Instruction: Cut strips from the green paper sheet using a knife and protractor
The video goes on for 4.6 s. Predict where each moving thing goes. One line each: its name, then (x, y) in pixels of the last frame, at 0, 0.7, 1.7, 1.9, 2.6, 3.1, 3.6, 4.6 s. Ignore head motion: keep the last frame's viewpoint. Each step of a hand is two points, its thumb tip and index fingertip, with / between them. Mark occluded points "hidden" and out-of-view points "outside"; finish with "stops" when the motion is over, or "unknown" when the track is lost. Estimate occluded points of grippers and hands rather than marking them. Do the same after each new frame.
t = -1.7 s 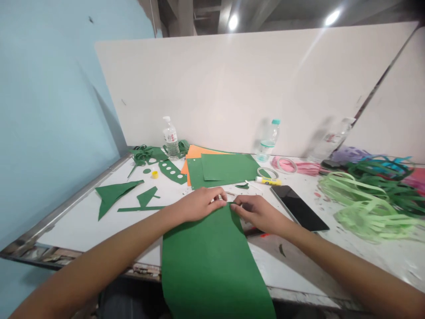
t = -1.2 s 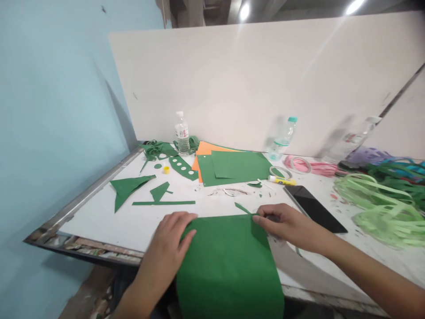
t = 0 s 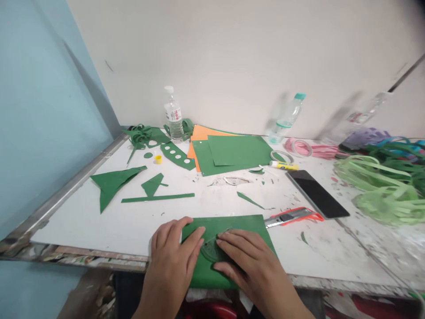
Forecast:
large green paper sheet: (226, 253) (223, 264) (229, 284) (228, 284) (232, 285) (232, 279) (237, 277) (228, 279)
clear plastic protractor: (216, 248) (216, 244) (209, 229) (203, 231) hidden hidden hidden (191, 230)
left hand: (195, 239)/(204, 231) (191, 237)/(204, 226) (187, 238)/(198, 226) (189, 249)/(202, 252) (192, 256)/(206, 260) (192, 257)/(207, 261) (192, 257)/(208, 262) (179, 270)/(203, 246)
right hand: (218, 263)/(217, 244) (222, 256)/(217, 240) (217, 243)/(209, 236) (216, 241)/(213, 241) (212, 226)/(205, 227) (231, 217)/(219, 216) (265, 214)/(251, 214) (240, 251)/(228, 245)

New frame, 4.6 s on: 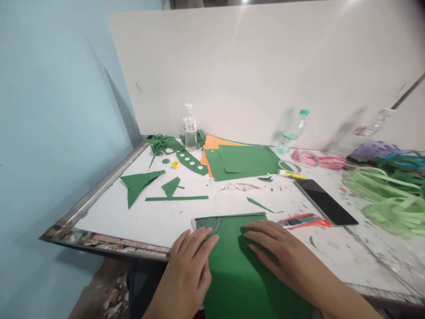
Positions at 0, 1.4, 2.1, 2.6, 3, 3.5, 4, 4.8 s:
large green paper sheet: (242, 269) (239, 267) (241, 248) (240, 246) (237, 246) (235, 245) (237, 246) (236, 250)
red and black utility knife: (303, 222) (238, 209) (234, 211) (234, 207) (232, 211) (230, 216) (230, 212) (227, 218)
left hand: (199, 259)/(219, 239) (211, 257)/(220, 236) (206, 252)/(216, 236) (207, 250)/(219, 230) (208, 245)/(219, 230) (209, 243)/(219, 229) (208, 245)/(219, 230) (212, 248)/(218, 231)
right hand: (252, 245)/(241, 240) (234, 224)/(236, 210) (230, 218)/(233, 219) (229, 214)/(232, 215) unknown

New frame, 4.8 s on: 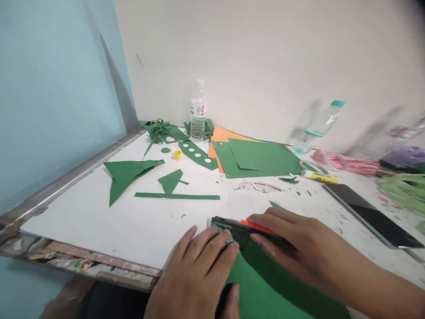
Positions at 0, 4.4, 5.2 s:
red and black utility knife: (256, 229) (276, 224) (288, 229)
right hand: (257, 236)/(245, 232) (283, 230)/(281, 235) (302, 237)/(296, 232)

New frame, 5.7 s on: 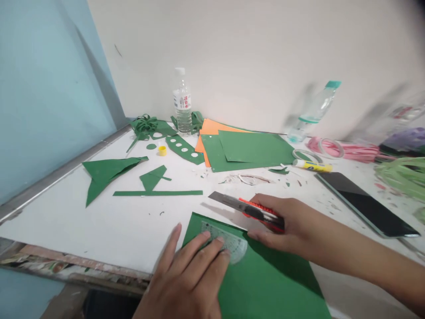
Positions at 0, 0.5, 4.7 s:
large green paper sheet: (256, 276) (264, 279) (266, 280)
clear plastic protractor: (224, 242) (241, 242) (253, 249)
red and black utility knife: (252, 211) (256, 211) (296, 208)
left hand: (210, 275)/(232, 258) (247, 277)/(252, 253) (244, 281)/(260, 264)
right hand: (249, 231)/(254, 227) (253, 225)/(256, 227) (304, 246)/(310, 226)

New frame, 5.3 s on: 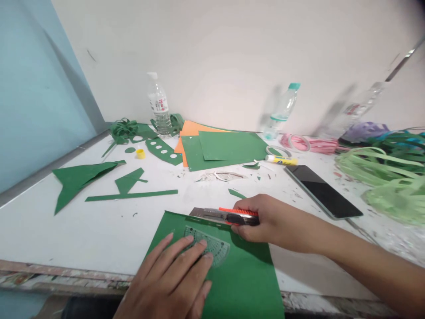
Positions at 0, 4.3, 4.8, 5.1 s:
large green paper sheet: (222, 270) (197, 265) stops
clear plastic protractor: (207, 245) (229, 247) stops
red and black utility knife: (229, 215) (294, 244) hidden hidden
left hand: (199, 276)/(213, 259) (244, 282)/(248, 259) (242, 279)/(248, 256) (242, 277)/(249, 263)
right hand: (238, 230)/(246, 232) (299, 250)/(272, 241) unknown

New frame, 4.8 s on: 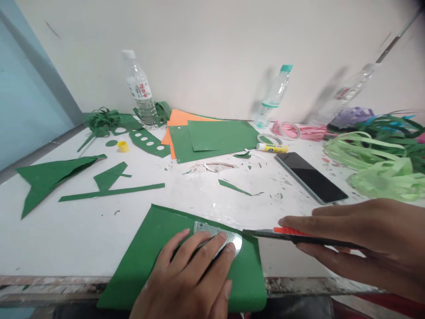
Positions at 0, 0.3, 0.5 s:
clear plastic protractor: (217, 240) (219, 240) (229, 250)
left hand: (229, 272)/(236, 248) (229, 271)/(237, 254) (237, 274)/(247, 264)

